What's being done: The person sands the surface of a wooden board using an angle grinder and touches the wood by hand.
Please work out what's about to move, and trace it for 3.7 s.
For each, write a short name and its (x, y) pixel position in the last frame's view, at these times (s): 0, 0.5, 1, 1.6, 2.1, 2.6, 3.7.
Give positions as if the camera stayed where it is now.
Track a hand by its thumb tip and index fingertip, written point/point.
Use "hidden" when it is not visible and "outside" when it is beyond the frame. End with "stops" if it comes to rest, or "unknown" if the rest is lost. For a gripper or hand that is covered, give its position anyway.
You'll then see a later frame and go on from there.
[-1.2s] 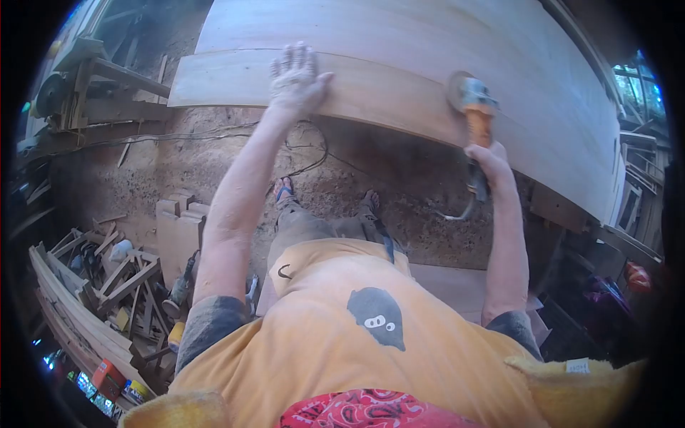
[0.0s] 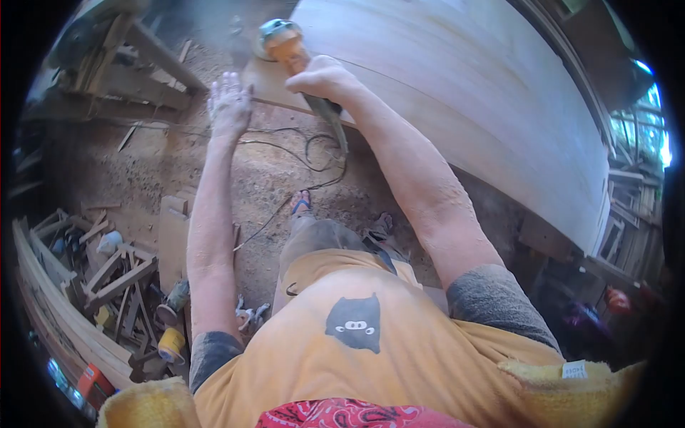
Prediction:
orange angle grinder: (295, 60) (517, 174) (545, 207) (300, 55) (301, 22) (323, 12) outside
black power cord: (340, 173) (340, 173) (340, 173) (340, 173) (340, 173) (340, 173) (220, 138)
left hand: (250, 87)/(234, 73) (351, 80)/(333, 55) (282, 47)/(254, 28) (243, 69)/(250, 77) (244, 70)/(251, 81) (249, 71)/(251, 81) (200, 179)/(202, 176)
right hand: (293, 90)/(308, 86) (510, 194)/(511, 195) (530, 228)/(530, 225) (298, 79)/(318, 83) (298, 43)/(313, 49) (319, 33)/(330, 40) outside

